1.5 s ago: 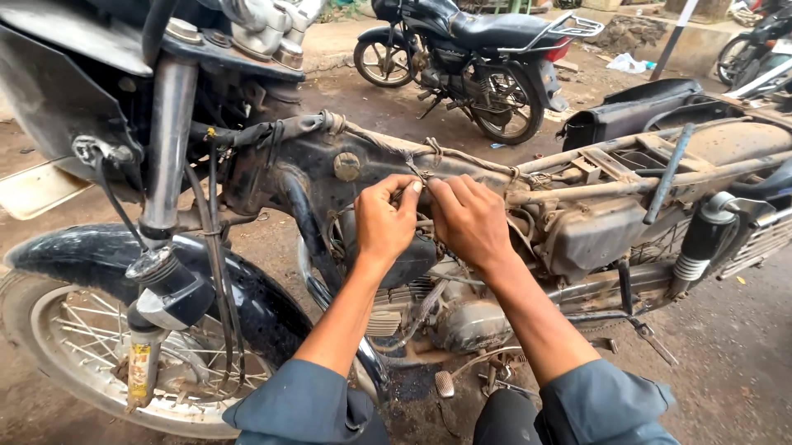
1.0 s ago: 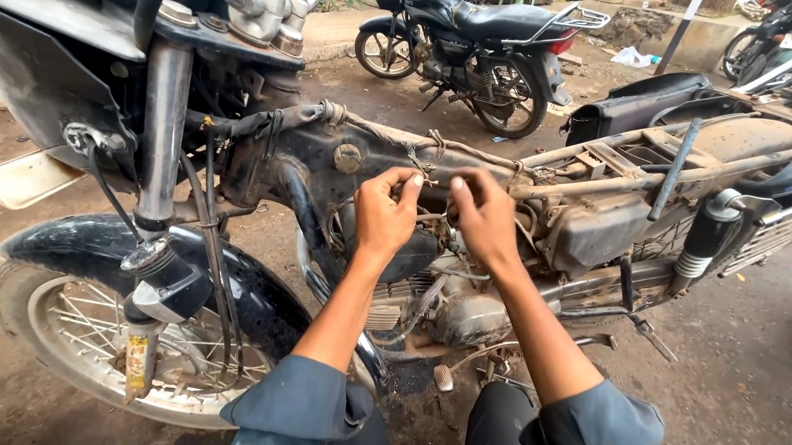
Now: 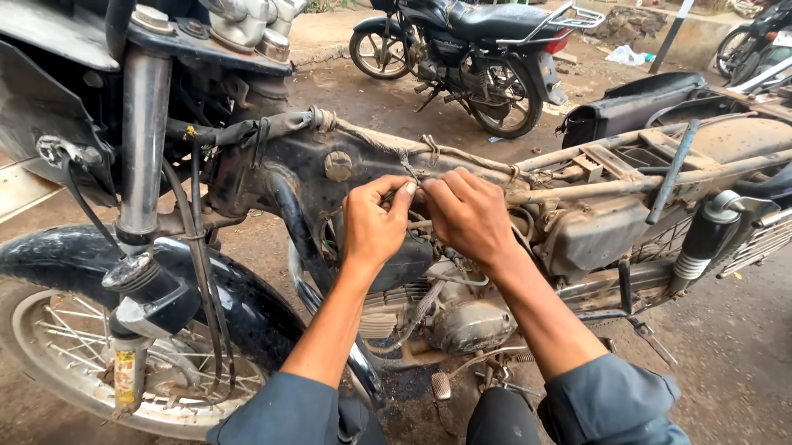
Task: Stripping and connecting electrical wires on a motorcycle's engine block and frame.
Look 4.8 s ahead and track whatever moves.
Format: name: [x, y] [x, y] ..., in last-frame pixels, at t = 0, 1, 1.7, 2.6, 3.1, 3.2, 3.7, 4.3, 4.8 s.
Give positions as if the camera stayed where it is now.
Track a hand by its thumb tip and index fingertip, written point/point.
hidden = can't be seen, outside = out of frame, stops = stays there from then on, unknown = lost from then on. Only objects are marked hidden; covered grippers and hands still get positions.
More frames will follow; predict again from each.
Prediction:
bunch of colored harness wires: [412, 173] [407, 173] [410, 168] [409, 169] [427, 177] [428, 177] [423, 166] [424, 181] [437, 203]
left hand: [410, 184]/[411, 180] [405, 184]/[410, 180] [407, 180]/[412, 176] [404, 181]/[409, 178] [409, 188]/[412, 184] [414, 187]/[417, 184] [417, 182]/[424, 174] [416, 194]/[422, 184] [402, 185]/[391, 196]
right hand: [425, 195]/[425, 180] [425, 183]/[422, 194] [416, 190]/[422, 187] [417, 187]/[419, 177] [432, 197]/[438, 173] [427, 197]/[432, 188] [438, 193]/[442, 176] [446, 193]/[437, 205] [639, 374]/[639, 369]

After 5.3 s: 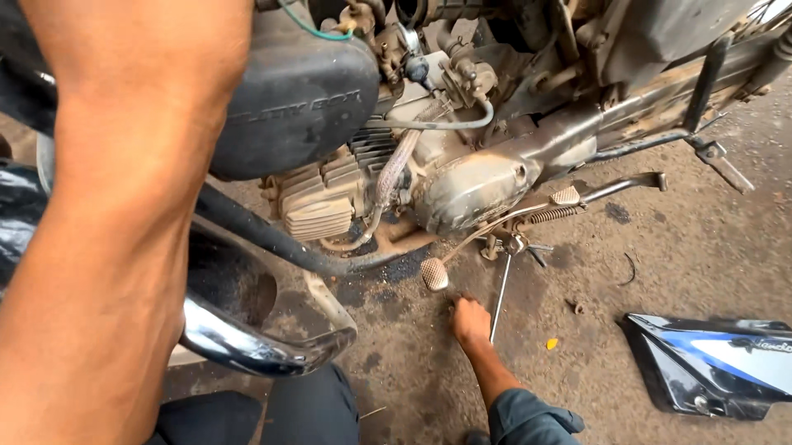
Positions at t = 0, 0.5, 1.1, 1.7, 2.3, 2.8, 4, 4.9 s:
short black wire piece: hidden hidden [653, 264] [762, 343] [698, 437] [723, 417] outside outside
bunch of colored harness wires: [309, 25] outside stops
left hand: outside/[181, 10] outside [691, 327]/[675, 303] outside/[782, 392] outside/[631, 417] [652, 437]/[685, 405] [623, 431]/outside outside
right hand: [450, 308]/[450, 299] [532, 285]/[528, 284] [722, 296]/[688, 253] outside/[740, 250] outside/[756, 225] outside outside outside/[775, 422]

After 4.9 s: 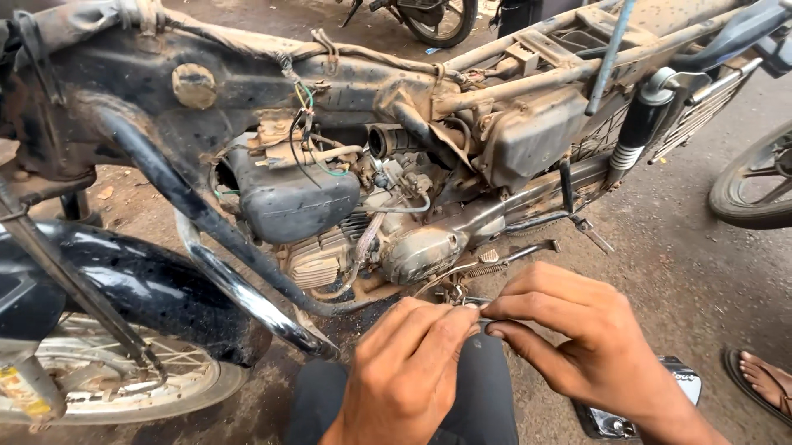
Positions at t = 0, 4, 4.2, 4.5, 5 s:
short black wire piece: [481, 318] [409, 304] [409, 302] [374, 299] [268, 158]
left hand: [458, 328]/[467, 303] [400, 309]/[407, 308] [395, 311]/[403, 310] [361, 308]/[373, 300] [267, 158]/[270, 171]

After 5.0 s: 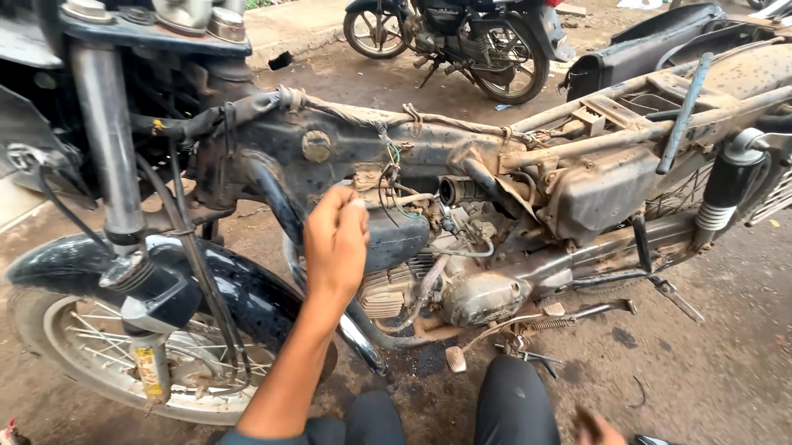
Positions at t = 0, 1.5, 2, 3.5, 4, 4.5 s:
short black wire piece: [363, 201] [372, 187] [370, 188] [396, 195] [387, 186] [389, 177]
bunch of colored harness wires: [392, 163] [374, 179] [376, 185] [384, 161] stops
left hand: [362, 201]/[362, 211] [366, 184]/[368, 174] [369, 187]/[370, 181] [406, 212]/[409, 204] [396, 204]/[395, 195] [413, 195]/[416, 190]

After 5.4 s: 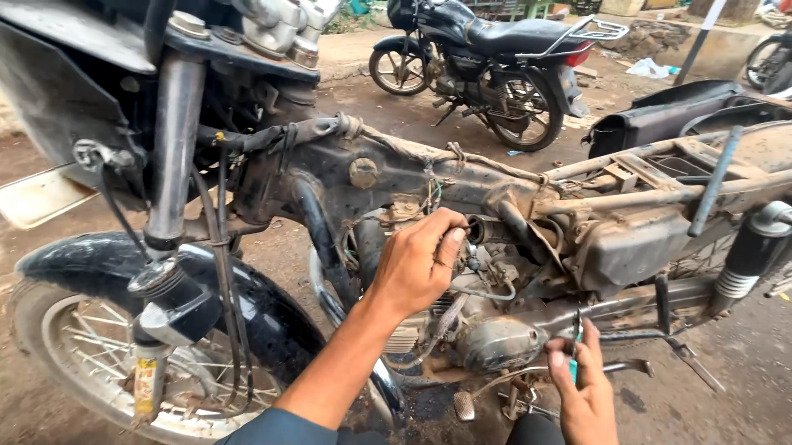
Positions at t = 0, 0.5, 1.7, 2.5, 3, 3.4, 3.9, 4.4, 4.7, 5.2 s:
teal-handled cutting pliers: [575, 350] [503, 294] [477, 251] [495, 241] outside hidden hidden hidden hidden hidden
short black wire piece: [436, 210] [453, 215] [450, 228] [438, 229] [452, 222] [454, 231] [456, 225] [458, 231] [448, 228] [449, 239]
left hand: [458, 232]/[460, 225] [452, 224]/[454, 221] [462, 231]/[448, 222] [455, 217]/[433, 233] [459, 228]/[439, 233] [457, 234]/[449, 231] [445, 234]/[446, 227] [452, 237]/[443, 232] [431, 245]/[434, 263] [454, 258]/[457, 252]
right hand: [544, 359]/[547, 349] [499, 297]/[491, 296] [487, 268]/[489, 231] [473, 259]/[473, 234] [577, 444]/[597, 422] outside [467, 238]/[470, 211] [485, 245]/[479, 244] [471, 249]/[473, 256] [466, 260]/[461, 256]

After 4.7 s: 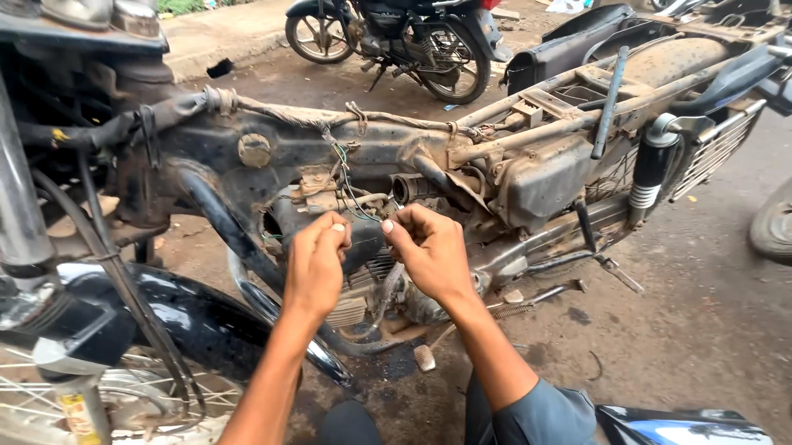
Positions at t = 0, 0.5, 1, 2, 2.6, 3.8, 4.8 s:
left hand: [343, 228]/[351, 245] [369, 237]/[373, 230] [364, 234]/[367, 234] [361, 230]/[366, 238] [358, 231]/[362, 240] [367, 232]/[369, 228] [365, 232]/[366, 226]
right hand: [386, 224]/[391, 231] [383, 236]/[379, 233] [379, 238]/[378, 234] [374, 242]/[376, 233] [380, 249]/[367, 230] [373, 240]/[371, 232] [388, 227]/[383, 240]

